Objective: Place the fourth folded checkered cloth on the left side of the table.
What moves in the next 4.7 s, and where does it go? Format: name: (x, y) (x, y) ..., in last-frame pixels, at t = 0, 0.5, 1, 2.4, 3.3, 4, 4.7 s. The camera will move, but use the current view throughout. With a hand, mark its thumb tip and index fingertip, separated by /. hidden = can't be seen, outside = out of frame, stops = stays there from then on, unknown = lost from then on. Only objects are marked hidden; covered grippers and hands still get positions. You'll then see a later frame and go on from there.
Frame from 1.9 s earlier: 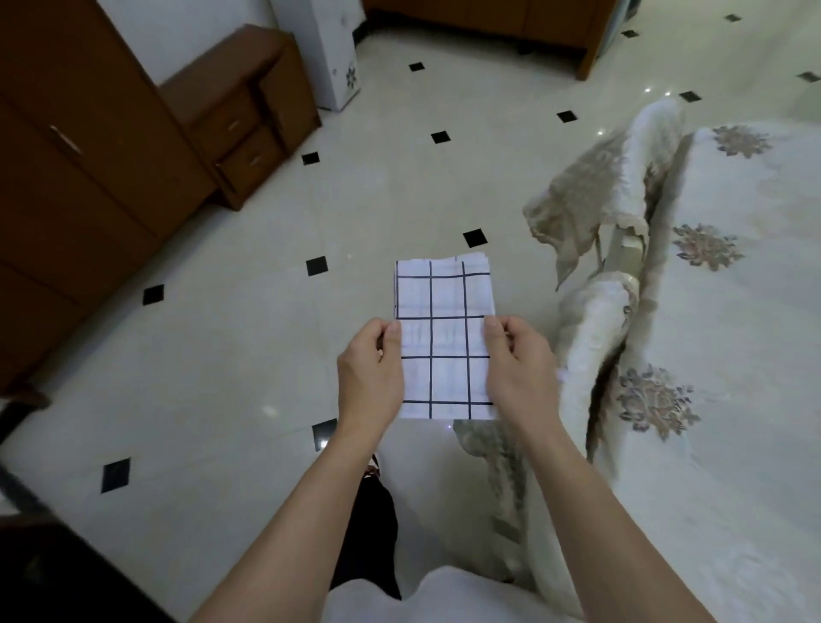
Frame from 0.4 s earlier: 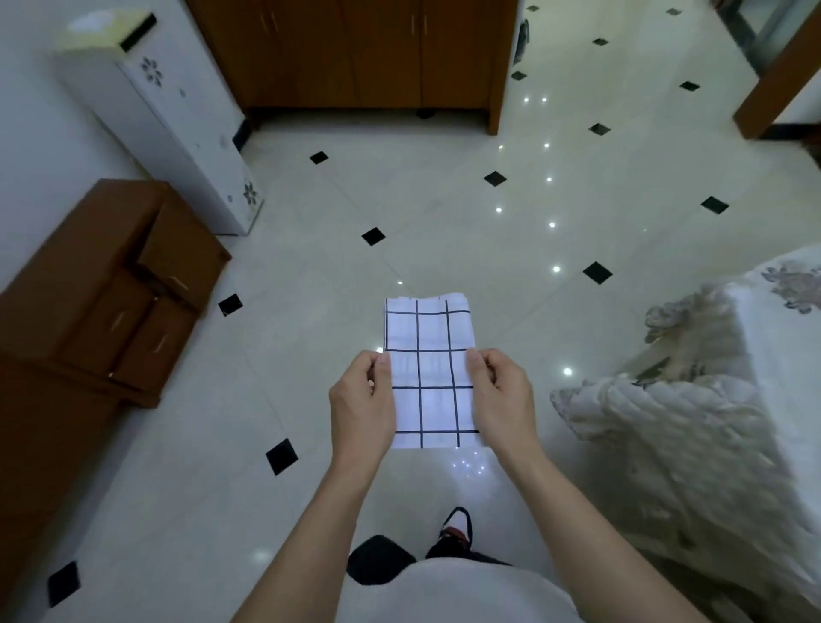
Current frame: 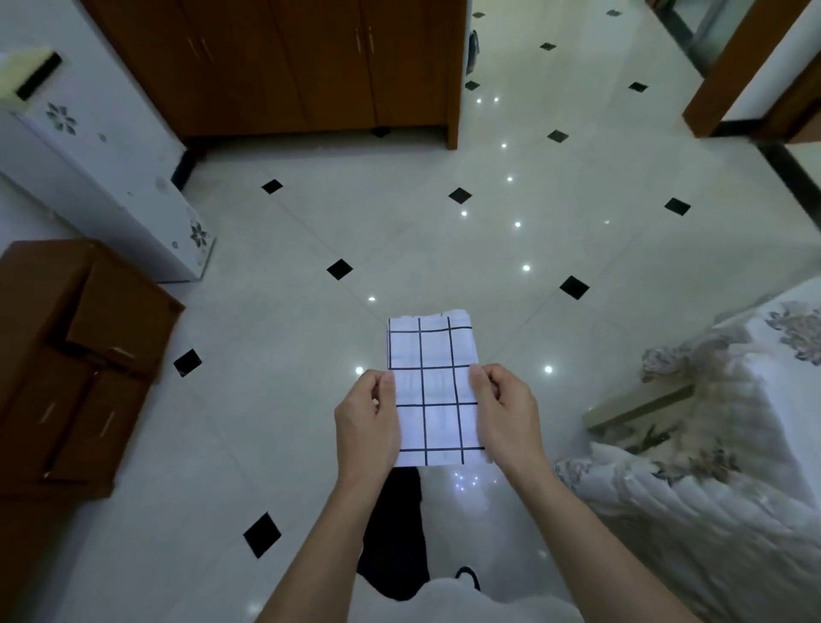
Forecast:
small folded white checkered cloth: (435, 388) (425, 205) (474, 146) (804, 82) outside outside outside
left hand: (384, 377)/(395, 396) (392, 193)/(396, 207) (447, 132)/(447, 143) (811, 74)/(795, 77) outside outside outside
right hand: (476, 370)/(471, 395) (459, 199)/(448, 211) (504, 146)/(492, 158) (813, 106)/(788, 107) outside outside outside

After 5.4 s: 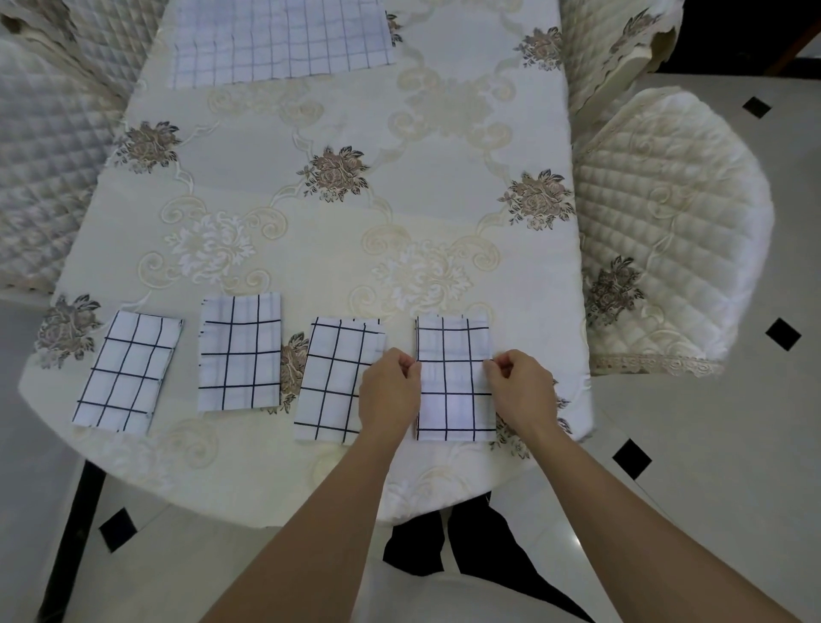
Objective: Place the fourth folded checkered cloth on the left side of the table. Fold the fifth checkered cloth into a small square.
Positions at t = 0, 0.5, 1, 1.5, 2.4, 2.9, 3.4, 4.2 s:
left hand: (412, 363)/(411, 369) (407, 360)/(407, 367) (393, 345)/(390, 360) (448, 300)/(422, 251) (553, 329)/(538, 274) outside outside outside
right hand: (491, 361)/(491, 372) (486, 358)/(487, 373) (508, 346)/(510, 361) (491, 295)/(509, 244) (618, 351)/(644, 309) outside outside outside

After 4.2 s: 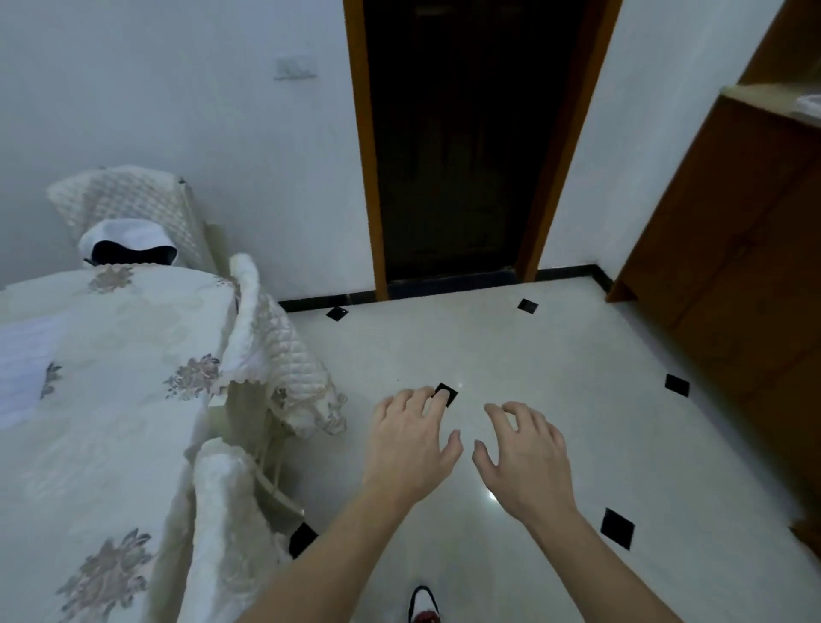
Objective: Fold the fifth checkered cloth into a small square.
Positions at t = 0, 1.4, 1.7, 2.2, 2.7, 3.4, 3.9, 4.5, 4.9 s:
white checkered cloth: (21, 369) (21, 369) (21, 369) (21, 369) (21, 369) (21, 369) (21, 369) (21, 369) outside
left hand: (456, 434)/(441, 401) (338, 213)/(319, 213) (286, 198)/(268, 200) (198, 201)/(180, 204) (120, 223)/(101, 232) (81, 295)/(60, 308) (46, 357)/(6, 373) (45, 365)/(24, 378) (39, 369)/(31, 377)
right hand: (482, 447)/(493, 422) (353, 220)/(346, 210) (297, 200)/(291, 194) (211, 196)/(204, 196) (116, 213)/(102, 215) (69, 275)/(50, 280) (51, 327)/(17, 340) (48, 335)/(29, 345) (58, 335)/(29, 346)

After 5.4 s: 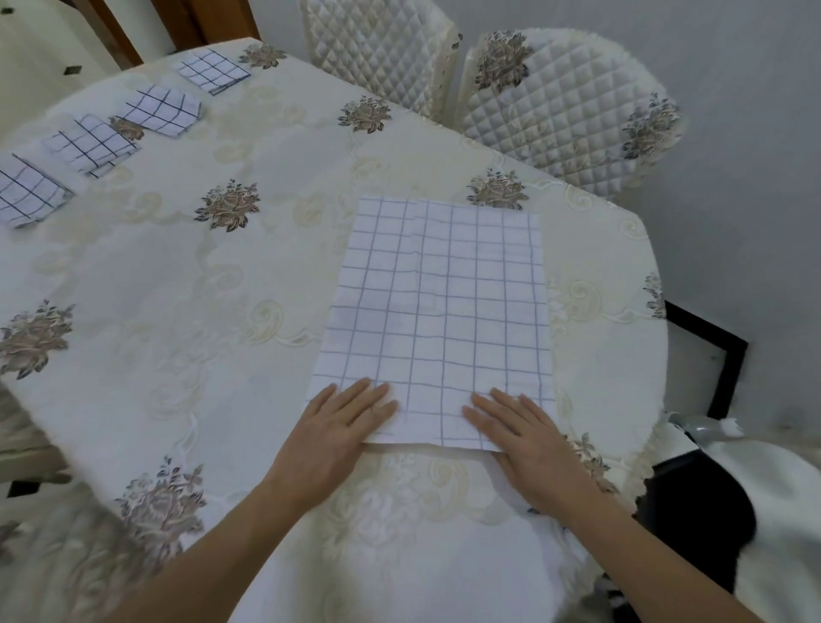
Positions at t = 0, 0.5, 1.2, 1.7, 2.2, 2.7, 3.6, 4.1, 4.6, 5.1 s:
white checkered cloth: (440, 316) (426, 373) (379, 434) (394, 393) (394, 388) (384, 379) stops
left hand: (353, 436)/(388, 403) (333, 533)/(371, 497) (311, 559)/(327, 557) (313, 334)/(319, 330) (313, 321)/(312, 302) (349, 466)/(337, 408) (337, 504)/(326, 446) (356, 533)/(340, 472) (308, 515)/(293, 469) (354, 400)/(340, 355)
right hand: (498, 442)/(470, 408) (508, 530)/(482, 491) (490, 530)/(465, 491) (439, 318)/(429, 308) (442, 304)/(439, 282) (421, 439)/(429, 377) (451, 480)/(466, 415) (413, 494)/(437, 429) (429, 491)/(447, 435) (419, 393)/(438, 346)

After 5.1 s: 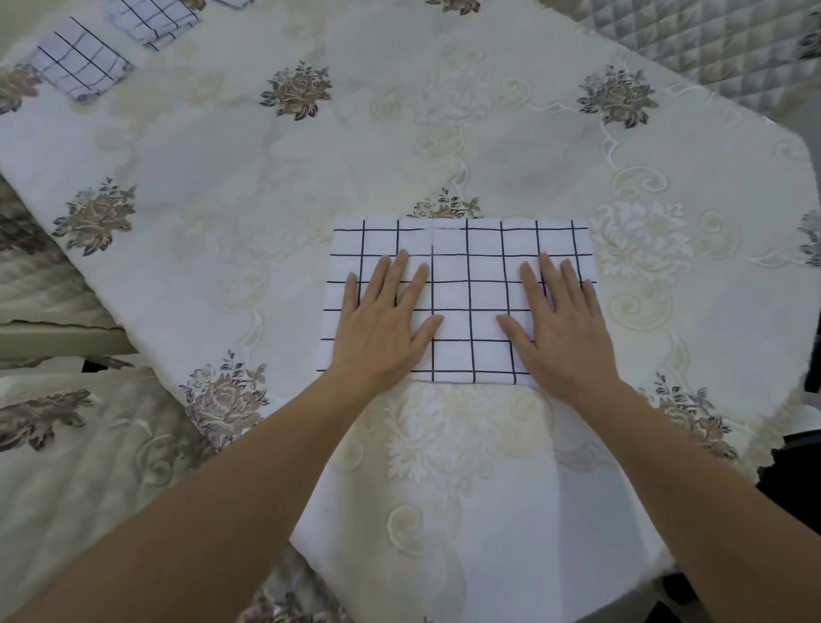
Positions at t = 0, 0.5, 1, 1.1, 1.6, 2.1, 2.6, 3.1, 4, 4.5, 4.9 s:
white checkered cloth: (462, 299) (462, 299) (462, 299) (462, 299) (462, 299) (462, 299) (467, 291) (467, 286) (471, 289) (480, 285) (479, 283)
left hand: (433, 313)/(419, 264) (435, 295)/(426, 244) (427, 325)/(411, 273) (430, 324)/(416, 271) (424, 332)/(411, 282) (456, 316)/(440, 261) (443, 285)/(438, 236) (440, 292)/(419, 239) (359, 292)/(317, 266) (353, 290)/(317, 288) (355, 291)/(325, 287)
right hand: (508, 314)/(531, 266) (510, 315)/(544, 265) (477, 313)/(505, 261) (485, 312)/(515, 261) (473, 326)/(498, 277) (487, 312)/(519, 264) (498, 293)/(528, 246) (492, 292)/(520, 240) (473, 262)/(461, 217) (354, 253)/(322, 248) (362, 263)/(345, 254)

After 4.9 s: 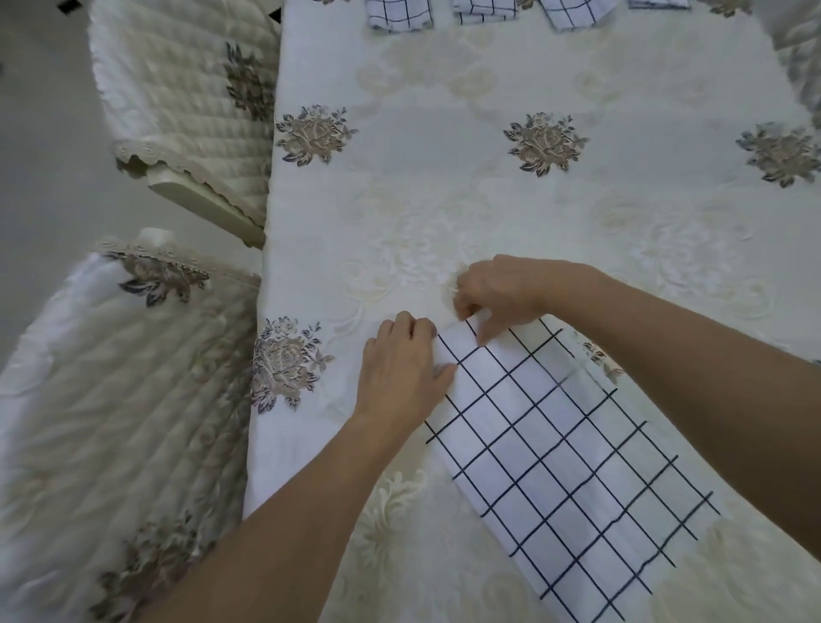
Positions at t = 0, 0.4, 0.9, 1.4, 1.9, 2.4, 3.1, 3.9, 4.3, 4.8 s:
white checkered cloth: (558, 460) (516, 425) (510, 438) (515, 449) (512, 442) (512, 442) (512, 442) (512, 442) (514, 435) (514, 434)
left hand: (448, 364)/(428, 338) (414, 309)/(407, 308) (441, 363)/(449, 354) (528, 568)/(535, 533) (495, 449)/(475, 381) (484, 440)/(452, 376) (497, 493)/(458, 416) (508, 427)/(522, 365) (541, 386)/(573, 349) (544, 389)/(570, 348)
right hand: (473, 342)/(466, 321) (454, 298)/(456, 285) (508, 335)/(480, 329) (595, 485)/(574, 460) (506, 414)/(503, 369) (526, 374)/(540, 313) (538, 376)/(560, 320) (589, 416)/(624, 372) (581, 411)/(617, 376) (567, 399)/(599, 386)

